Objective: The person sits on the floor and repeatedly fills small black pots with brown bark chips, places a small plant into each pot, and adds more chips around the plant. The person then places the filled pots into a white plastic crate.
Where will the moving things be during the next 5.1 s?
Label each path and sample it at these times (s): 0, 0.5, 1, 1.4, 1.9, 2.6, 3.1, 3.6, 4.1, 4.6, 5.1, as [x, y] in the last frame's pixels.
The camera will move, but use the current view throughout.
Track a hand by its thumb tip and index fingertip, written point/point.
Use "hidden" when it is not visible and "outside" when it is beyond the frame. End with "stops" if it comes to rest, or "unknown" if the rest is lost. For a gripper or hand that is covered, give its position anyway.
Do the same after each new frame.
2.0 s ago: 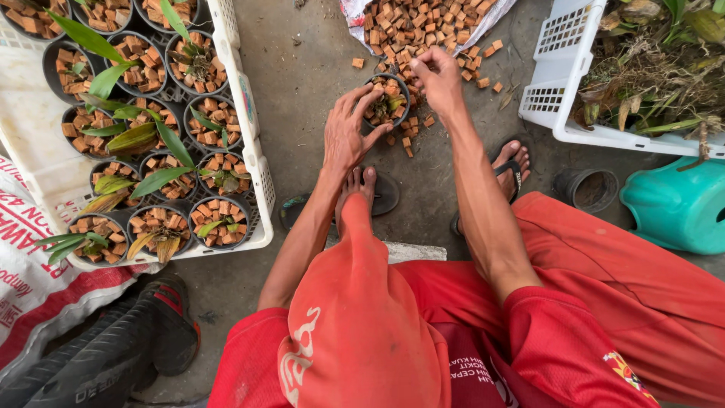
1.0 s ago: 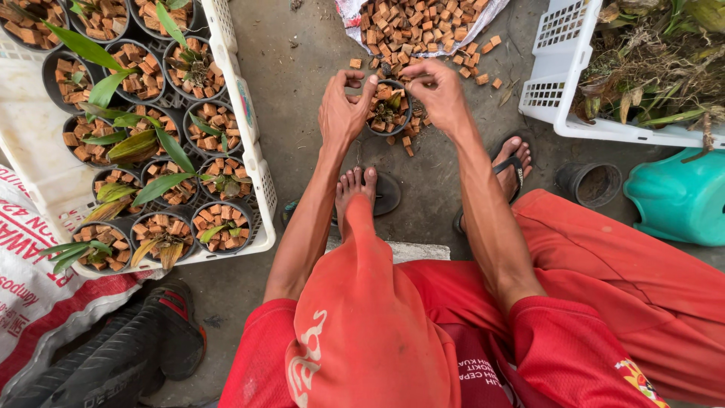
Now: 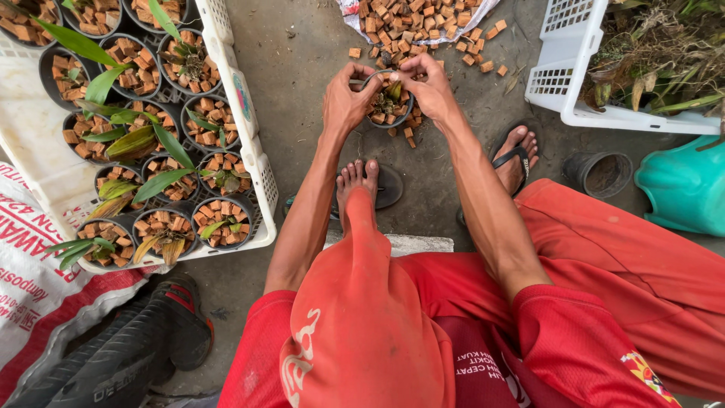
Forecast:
small black pot with plant and bark chips: [387, 100] [391, 96] [387, 96] [386, 95] [335, 104] outside outside outside outside stops
small black plastic pot: [604, 175] [604, 175] [604, 175] [604, 175] [604, 175] [604, 175] [604, 175] [604, 175] [604, 175] [600, 154] [612, 164]
left hand: [381, 76]/[371, 73] [376, 81]/[370, 73] [371, 80]/[370, 72] [364, 88]/[360, 77] [293, 124]/[286, 111] outside outside outside outside [550, 39]/[548, 17] [537, 79]/[536, 59]
right hand: [396, 73]/[404, 65] [390, 72]/[398, 66] [399, 79]/[403, 69] [401, 84]/[404, 77] [381, 81]/[375, 83] [341, 90]/[341, 92] [325, 100]/[327, 103] [342, 85]/[363, 101] [578, 136]/[598, 130] [660, 168]/[675, 166] [687, 168]/[699, 166]

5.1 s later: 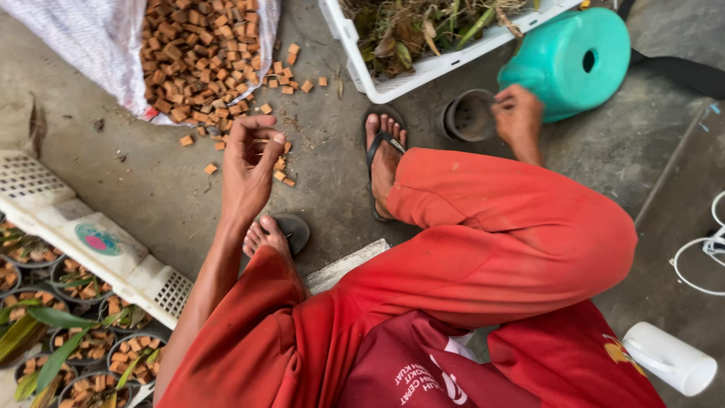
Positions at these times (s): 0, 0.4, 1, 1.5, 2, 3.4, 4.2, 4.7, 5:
small black plastic pot: [472, 116] [328, 92] [201, 162] [208, 147] [208, 140] [215, 158] stops
handful of brown bark chips: hidden hidden hidden [234, 57] [241, 110] [228, 160] stops
left hand: [280, 139]/[272, 124] [260, 146]/[250, 124] [170, 182]/[160, 181] [172, 168]/[164, 166] [174, 166]/[162, 163] [235, 227]/[219, 227] [190, 221]/[193, 219] [223, 179]/[205, 178] [247, 187]/[255, 197]
right hand: [494, 104]/[500, 98] [330, 70]/[325, 52] [134, 76]/[116, 4] [169, 81]/[160, 38] [148, 135]/[152, 124] [221, 184]/[221, 168] [241, 147]/[234, 146] [211, 178]/[202, 166] unknown

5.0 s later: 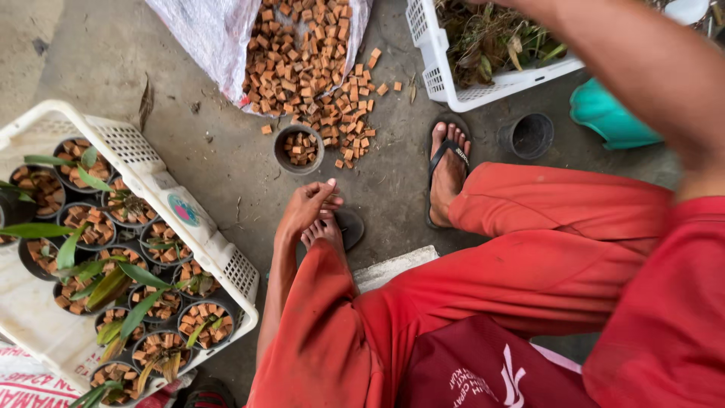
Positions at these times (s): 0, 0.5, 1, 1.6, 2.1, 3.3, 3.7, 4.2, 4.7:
small plant with yellowish leaves: hidden hidden outside [249, 133] [276, 158] [287, 148] [279, 149] [274, 151] [281, 153]
handful of brown bark chips: hidden hidden hidden hidden hidden [337, 126] [324, 127] [286, 152] hidden
left hand: [330, 180]/[333, 191] [353, 147]/[353, 143] [343, 145]/[344, 138] [287, 166]/[220, 124] [261, 165]/[250, 163] [284, 162]/[277, 176] [275, 163]/[272, 177] [272, 162]/[270, 176] [281, 166]/[272, 176]

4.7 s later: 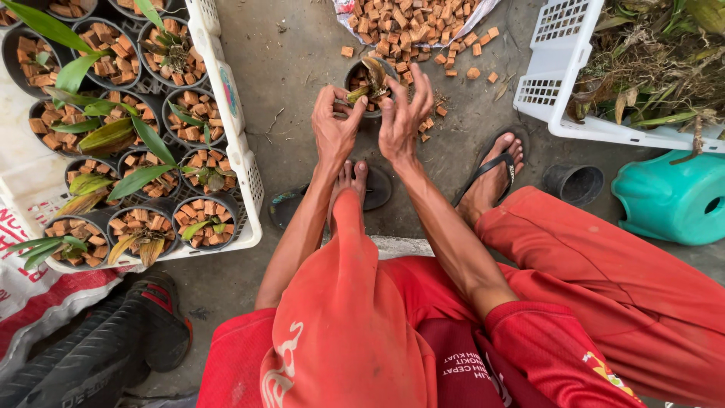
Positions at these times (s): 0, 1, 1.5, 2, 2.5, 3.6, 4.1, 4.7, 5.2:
small plant with yellowish leaves: [369, 82] [370, 62] [375, 69] [371, 81] [368, 85] [371, 83] [366, 84] [368, 80] [370, 79]
left hand: [363, 96]/[347, 101] [385, 91]/[345, 38] [362, 72]/[359, 61] [352, 87]/[361, 73] [350, 95]/[349, 87] [351, 92]/[354, 72] [375, 104]/[344, 69] [368, 98]/[355, 78] [370, 96]/[358, 65]
right hand: [391, 99]/[396, 78] [396, 40]/outside [413, 19]/[410, 20] [398, 41]/[389, 44] [362, 49]/[348, 58] [394, 43]/[405, 23] [424, 29]/[415, 20] [370, 58]/[358, 51] [379, 63]/[388, 48]

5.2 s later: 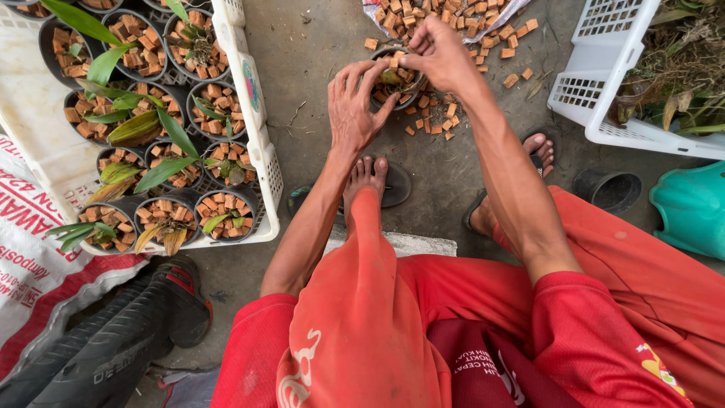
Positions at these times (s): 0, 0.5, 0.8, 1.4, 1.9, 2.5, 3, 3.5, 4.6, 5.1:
left hand: [394, 97]/[383, 65] [371, 77]/[363, 52] [374, 94]/[352, 74] [392, 113]/[373, 50] [385, 107]/[380, 82] [394, 107]/[366, 72] [397, 119]/[384, 56] [407, 131]/[380, 68] [398, 119]/[393, 81] [399, 117]/[389, 77]
right hand: [404, 62]/[415, 47] [428, 43]/[432, 46] [424, 96]/[433, 66] [427, 103]/[433, 94] [420, 101]/[415, 89] [424, 110]/[414, 83] [425, 125]/[452, 117] [408, 131]/[420, 118] [379, 71]/[373, 68] [395, 37]/[385, 42]

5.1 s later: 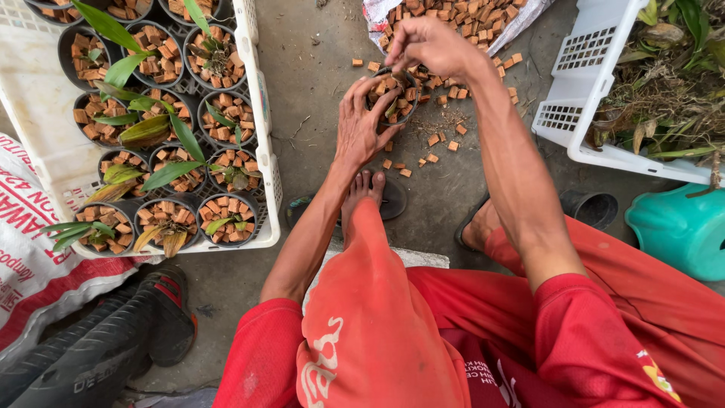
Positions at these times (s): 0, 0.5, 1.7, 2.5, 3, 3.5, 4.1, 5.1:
small black plastic pot: [393, 96] [394, 91] [346, 96] outside outside outside outside hidden
small plant with yellowish leaves: [394, 95] [393, 90] [344, 94] outside outside outside hidden hidden
left hand: [403, 129]/[397, 91] [382, 100]/[362, 77] [317, 115]/[309, 97] outside outside outside outside [562, 88]/[560, 73]
right hand: [403, 57]/[395, 61] [407, 65]/[416, 65] [406, 88]/[394, 82] [377, 98]/[370, 94] [363, 104]/[358, 102] [355, 107]/[352, 104] [358, 108]/[357, 108] [668, 198]/[677, 193]

